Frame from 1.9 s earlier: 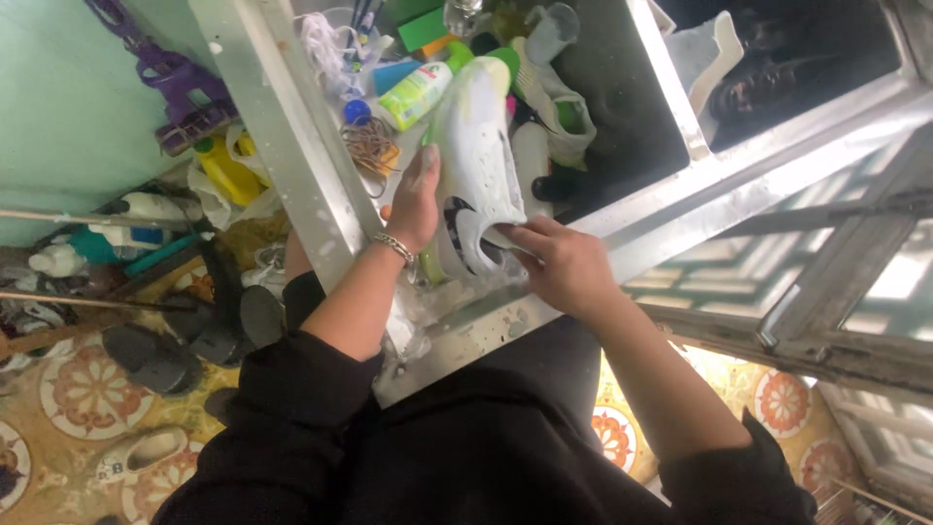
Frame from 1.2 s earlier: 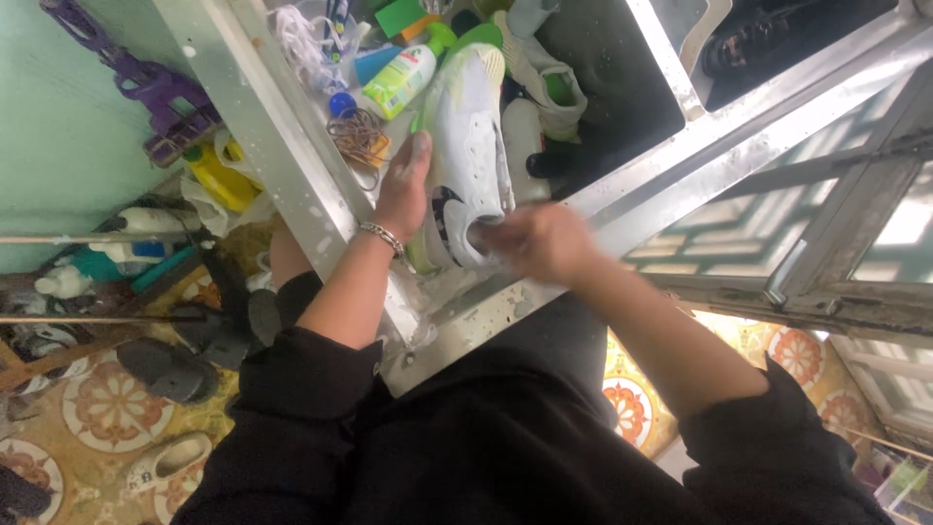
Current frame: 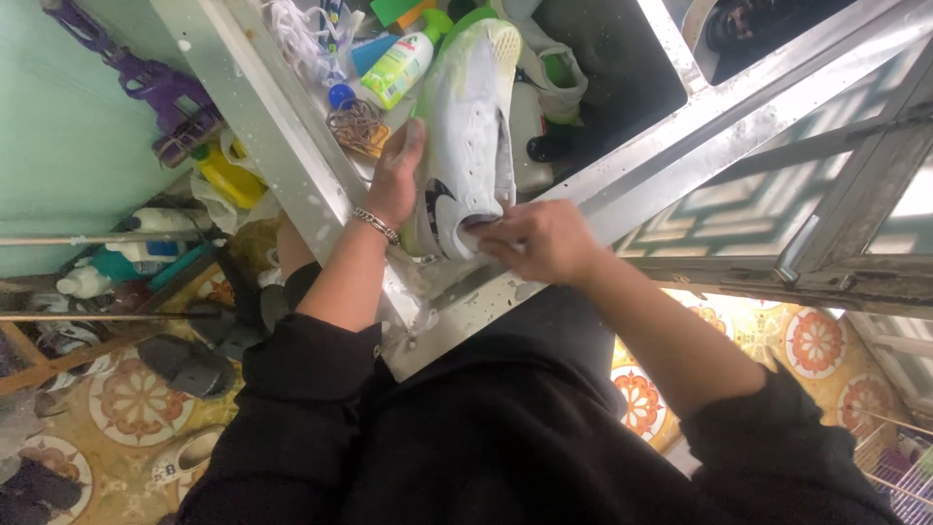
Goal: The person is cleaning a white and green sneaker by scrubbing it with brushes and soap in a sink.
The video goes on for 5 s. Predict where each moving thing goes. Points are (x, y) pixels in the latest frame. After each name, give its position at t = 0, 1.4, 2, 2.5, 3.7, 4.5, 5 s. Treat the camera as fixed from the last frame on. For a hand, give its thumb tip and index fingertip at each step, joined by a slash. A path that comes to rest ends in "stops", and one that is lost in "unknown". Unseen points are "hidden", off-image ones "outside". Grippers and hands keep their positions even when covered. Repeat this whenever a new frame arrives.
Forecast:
left hand: (418, 119)/(431, 108) (425, 124)/(435, 115) (418, 118)/(434, 97) (407, 131)/(409, 96) (416, 126)/(427, 95) (416, 130)/(428, 122) (412, 129)/(429, 99)
right hand: (486, 239)/(489, 233) (493, 230)/(489, 220) (496, 242)/(492, 240) (488, 258)/(481, 250) (498, 279)/(491, 251) (506, 232)/(495, 206) (475, 246)/(464, 254)

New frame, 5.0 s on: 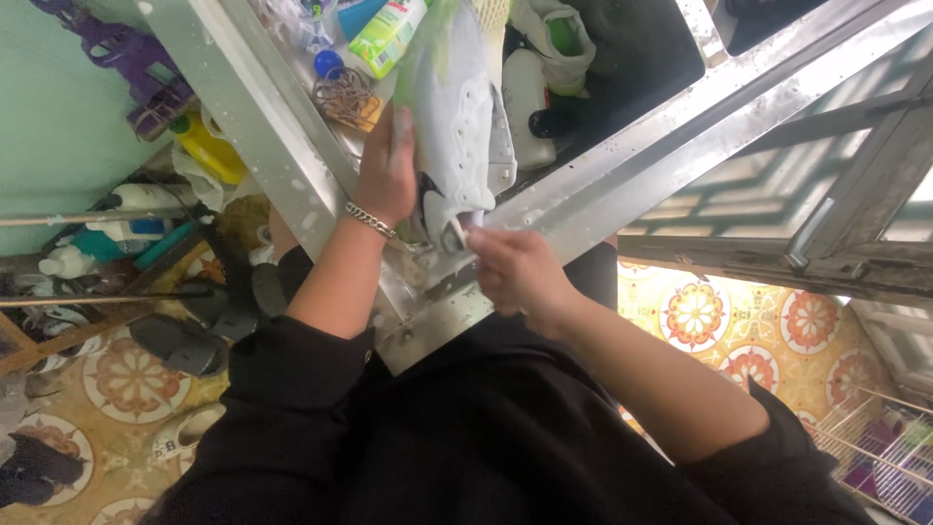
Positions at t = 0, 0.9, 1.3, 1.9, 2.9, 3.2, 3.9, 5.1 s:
white and green sneaker: (455, 117) (449, 122) (450, 120) (451, 120) (469, 240) (478, 233) (491, 220) (516, 196)
white scrubbing brush with grey handle: (464, 233) (468, 243) (468, 229) (468, 238) (592, 143) (597, 153) (601, 143) (506, 258)
left hand: (400, 109)/(419, 73) (396, 113)/(416, 81) (397, 95)/(409, 82) (400, 112)/(413, 69) (452, 180)/(447, 202) (436, 257)/(407, 282) (504, 210)/(484, 215) (474, 185)/(525, 188)
right hand: (470, 238)/(458, 244) (482, 258)/(467, 238) (471, 234)/(461, 241) (478, 243)/(461, 240) (544, 169)/(574, 153) (549, 173)/(582, 176) (584, 181)/(611, 164) (518, 260)/(527, 248)

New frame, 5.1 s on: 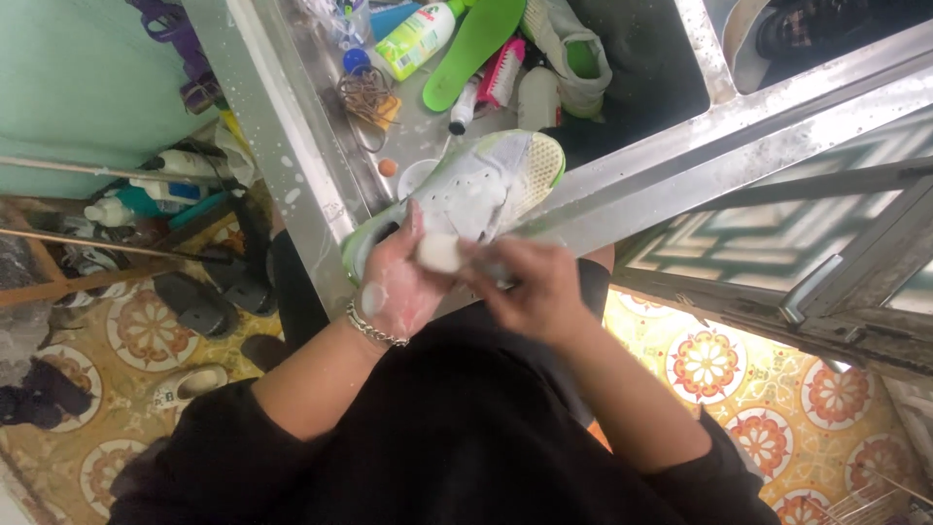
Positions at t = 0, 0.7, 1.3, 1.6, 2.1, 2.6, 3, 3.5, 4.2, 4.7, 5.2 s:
white and green sneaker: (466, 197) (461, 208) (462, 223) (462, 236) (432, 186) (371, 235) (382, 198) (370, 128) (415, 118) (428, 118) (422, 113)
white scrubbing brush with grey handle: (459, 258) (519, 211) (544, 192) (557, 189) (592, 166) (526, 155) (503, 143) (484, 169) (477, 212) (460, 230) (459, 219)
left hand: (422, 179)/(481, 191) (350, 179)/(469, 176) (381, 193)/(494, 205) (416, 205)/(500, 220) (476, 215)/(430, 220) (435, 256)/(430, 262) (409, 222)/(418, 204) (404, 181)/(355, 139) (427, 158)/(398, 138) (442, 158)/(443, 148) (441, 151)/(440, 145)
right hand: (470, 261)/(481, 251) (507, 233)/(515, 224) (535, 223)/(548, 223) (542, 218)/(559, 216) (591, 183)/(609, 172) (514, 183)/(526, 161) (496, 192)/(498, 190) (486, 197)/(477, 187) (479, 214)/(476, 206) (471, 233)/(468, 217) (478, 220)/(479, 207)

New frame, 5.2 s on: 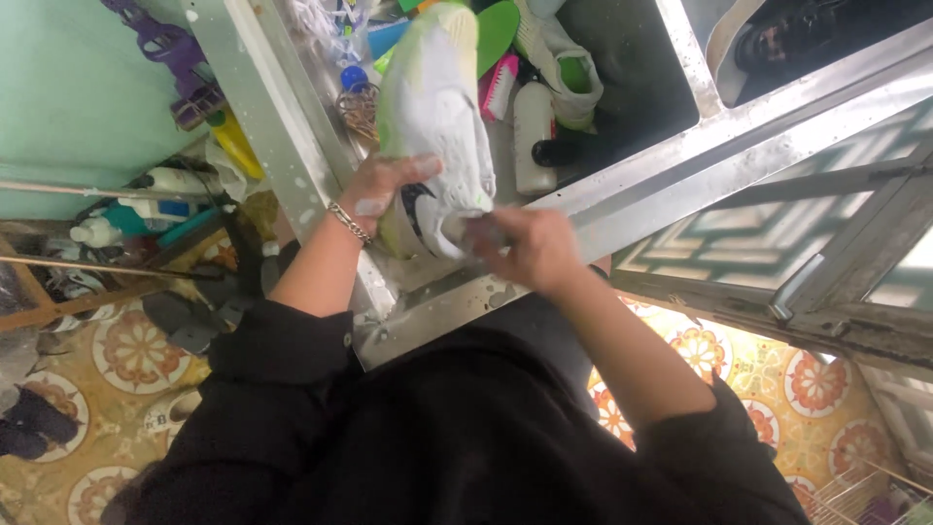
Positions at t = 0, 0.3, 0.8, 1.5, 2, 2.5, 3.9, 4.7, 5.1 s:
white and green sneaker: (434, 128) (437, 130) (419, 120) (411, 128) (415, 132) (420, 133) (345, 107) (404, 62) (425, 93)
white scrubbing brush with grey handle: (471, 229) (468, 236) (467, 240) (458, 238) (457, 242) (484, 215) (557, 88) (518, 44) (506, 106)
green insole: (493, 35) (493, 35) (493, 35) (493, 35) (493, 35) (493, 35) (493, 35) (497, 28) (441, 65)
left hand: (455, 165)/(450, 157) (448, 175)/(443, 156) (460, 169)/(422, 146) (456, 171)/(415, 138) (454, 173)/(421, 140) (445, 173)/(423, 132) (295, 70)/(362, 59) (384, 109)/(358, 71) (454, 160)/(424, 115)
right hand: (489, 230)/(490, 217) (488, 241)/(485, 230) (477, 248)/(480, 257) (461, 242)/(471, 249) (465, 249)/(471, 252) (486, 216)/(488, 202) (533, 123)/(550, 124) (504, 65)/(504, 74) (484, 116)/(478, 112)

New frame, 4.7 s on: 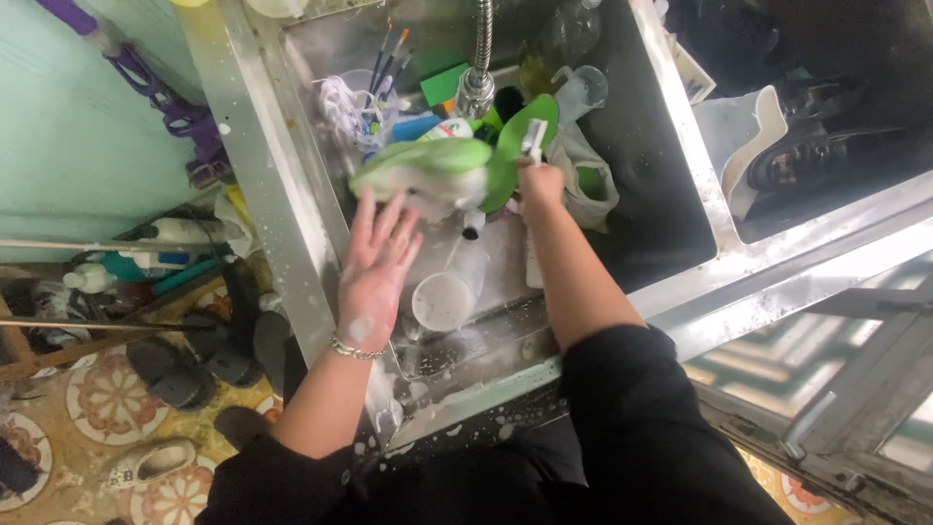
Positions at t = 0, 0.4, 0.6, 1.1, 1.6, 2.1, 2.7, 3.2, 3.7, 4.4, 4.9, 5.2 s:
white and green sneaker: (423, 172) (441, 191) stops
white scrubbing brush with grey handle: (534, 143) (521, 224) (481, 235) (529, 269) (586, 308) (586, 325) (603, 312) (542, 337) (537, 330) (561, 332) (513, 349) (495, 360)
green insole: (518, 146) (475, 216) (414, 265) (374, 377) (508, 389) (536, 374) (540, 374) (549, 362) (553, 362) (543, 365) (549, 367) (538, 359)
left hand: (400, 240)/(376, 188) (464, 273)/(437, 220) (428, 305)/(398, 239) (382, 419)/(379, 353) (473, 411)/(485, 362) (502, 421)/(510, 380) (499, 411)/(512, 380) (501, 406)/(511, 379) (495, 401)/(514, 374) (471, 395)/(511, 376) (469, 400)/(491, 391) (473, 402)/(469, 394)
right hand: (519, 162)/(518, 168) (498, 234)/(492, 223) (482, 265)/(485, 247) (437, 304)/(443, 294) (587, 326)/(596, 304) (575, 357)/(589, 337) (588, 345)/(601, 331) (551, 355)/(566, 344) (554, 343)/(566, 338) (561, 352)/(576, 337) (541, 361)/(553, 346) (522, 372)/(536, 356)

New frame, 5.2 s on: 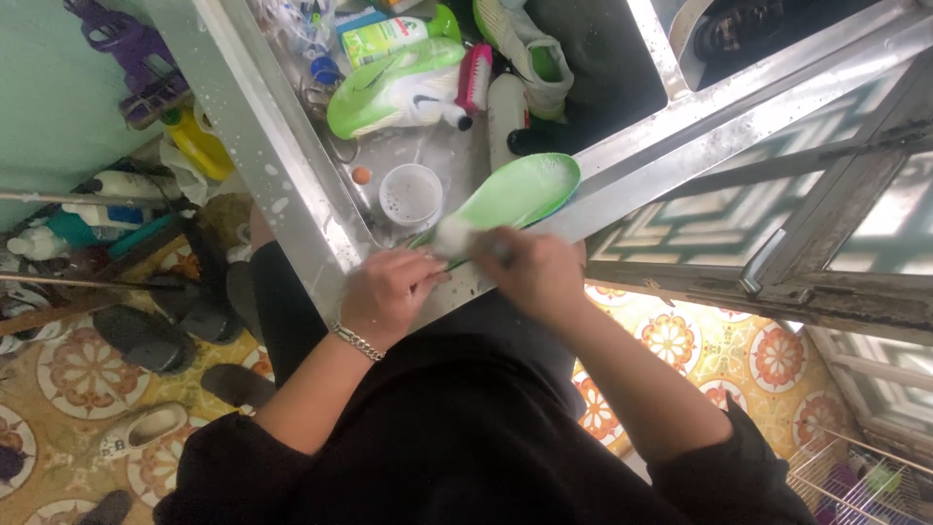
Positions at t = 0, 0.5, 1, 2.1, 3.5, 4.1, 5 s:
white scrubbing brush with grey handle: (466, 239) (518, 192) (527, 200) (489, 221) (441, 249) (441, 244) (432, 266)
green insole: (503, 204) (488, 215) (487, 217) (494, 213) stops
left hand: (449, 277)/(445, 272) (416, 275)/(410, 302) (433, 271)/(414, 265) (436, 277)/(422, 276) (441, 267)/(427, 261) (433, 269)/(429, 253) (421, 267)/(422, 239)
right hand: (493, 244)/(505, 232) (514, 219)/(515, 203) (528, 218)/(540, 202) (481, 247)/(498, 235) (453, 250)/(452, 241) (456, 243)/(455, 236) (453, 257)/(449, 249)

